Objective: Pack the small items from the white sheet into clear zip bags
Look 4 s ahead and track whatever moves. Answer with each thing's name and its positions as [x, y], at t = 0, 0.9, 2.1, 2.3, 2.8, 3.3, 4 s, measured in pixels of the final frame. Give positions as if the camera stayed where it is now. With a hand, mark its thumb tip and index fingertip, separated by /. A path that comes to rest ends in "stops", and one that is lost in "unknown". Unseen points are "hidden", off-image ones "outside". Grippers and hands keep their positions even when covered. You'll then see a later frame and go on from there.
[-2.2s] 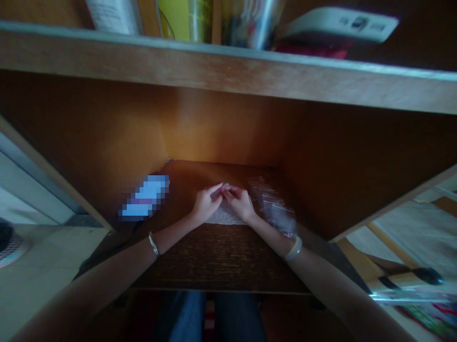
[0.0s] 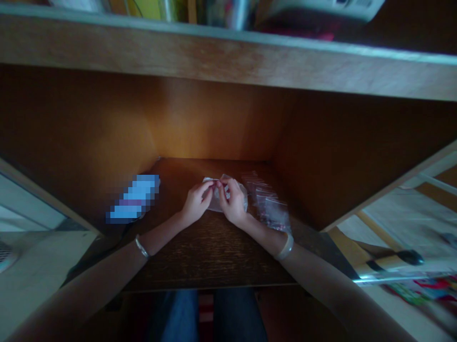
left hand: [213, 188]/[218, 184] [212, 187]/[214, 185] [209, 189]/[214, 190] [209, 190]/[213, 192] [207, 185]/[210, 187] [203, 186]/[210, 186] [214, 187]/[217, 181]
right hand: [220, 185]/[217, 186] [217, 186]/[215, 188] [218, 187]/[214, 188] [215, 189]/[214, 191] [214, 191]/[213, 193] [218, 189]/[217, 191] [227, 172]/[217, 183]

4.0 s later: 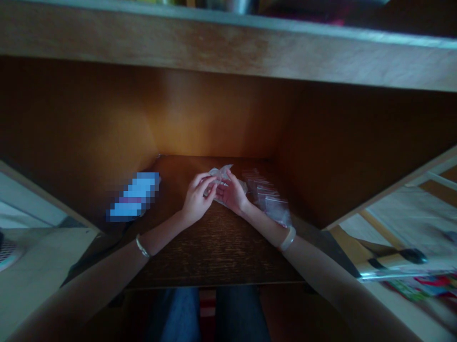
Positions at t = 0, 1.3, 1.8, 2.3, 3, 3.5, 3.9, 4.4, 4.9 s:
left hand: [215, 185]/[218, 179] [215, 185]/[213, 188] [212, 182]/[215, 180] [215, 184]/[217, 182] [215, 186]/[218, 183] [215, 186]/[218, 184] [219, 189]/[223, 185] stops
right hand: [228, 170]/[218, 180] [233, 169]/[228, 178] [231, 171]/[224, 175] [229, 171]/[227, 178] [236, 167]/[230, 176] [230, 169]/[220, 176] [229, 170]/[220, 174] [223, 176]/[220, 176] [223, 177]/[223, 176]

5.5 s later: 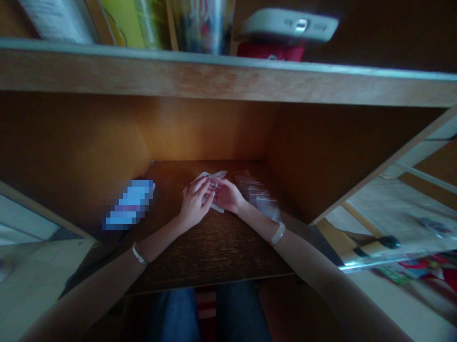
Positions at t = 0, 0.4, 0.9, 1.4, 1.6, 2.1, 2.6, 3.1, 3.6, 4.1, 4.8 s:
left hand: [212, 193]/[213, 181] [210, 198]/[206, 191] [210, 198]/[207, 198] [209, 196]/[207, 196] [210, 191]/[206, 182] [205, 187]/[207, 184] [202, 189]/[206, 185] [204, 191]/[208, 187] stops
right hand: [217, 180]/[213, 180] [214, 182]/[216, 179] [212, 194]/[215, 183] [212, 193]/[217, 183] [210, 194]/[216, 183] [209, 192]/[213, 181] [217, 179]/[215, 177] [220, 176]/[217, 176] [221, 178]/[219, 178] [219, 178]/[217, 179] [220, 177]/[221, 173]

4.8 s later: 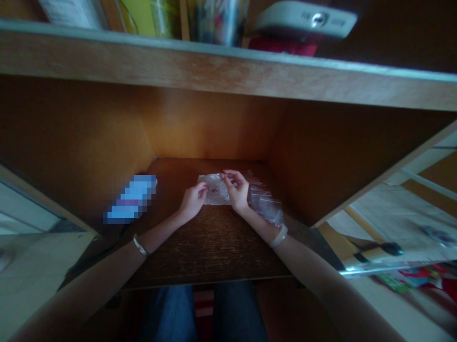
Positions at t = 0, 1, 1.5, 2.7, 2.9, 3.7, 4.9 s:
small clear zip bag: [214, 184] [204, 169] [207, 167] [211, 167] [211, 169] [210, 170] [207, 169]
left hand: [206, 189]/[210, 187] [202, 181]/[203, 179] [204, 181]/[202, 178] [202, 181]/[197, 176] [204, 181]/[199, 175] [209, 184]/[208, 186] [208, 184]/[208, 183]
right hand: [223, 175]/[224, 171] [217, 182]/[216, 181] [219, 178]/[217, 180] [216, 183]/[214, 184] [215, 183]/[212, 185] stops

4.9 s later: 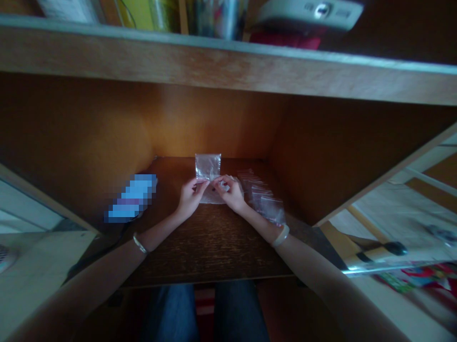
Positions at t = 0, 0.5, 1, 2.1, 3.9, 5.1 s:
small clear zip bag: [208, 168] [208, 170] [208, 171] [181, 194] stops
left hand: [209, 183]/[209, 182] [209, 182]/[211, 184] [208, 181]/[210, 182] [172, 197]/[166, 201] [202, 299]/[208, 276] unknown
right hand: [216, 183]/[213, 186] [215, 182]/[213, 185] [215, 182]/[212, 184] [187, 203]/[188, 201] [211, 308]/[207, 285] [287, 240]/[270, 232]

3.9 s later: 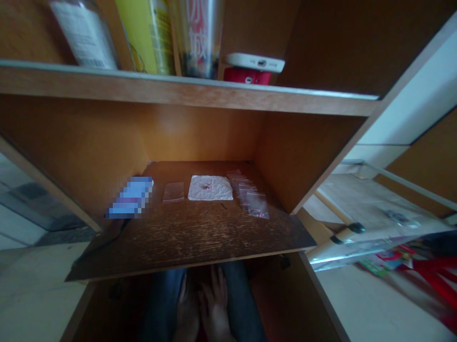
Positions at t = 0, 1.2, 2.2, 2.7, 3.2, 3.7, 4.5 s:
small clear zip bag: [256, 206] [256, 204] [224, 199] [218, 209] [220, 205] [221, 204] [215, 211]
right hand: [206, 295]/[202, 275] [266, 222]/[253, 217] [224, 198]/[223, 195] [218, 204]/[215, 202] [219, 205]/[214, 202] [218, 203]/[215, 203] [216, 203]/[213, 210]

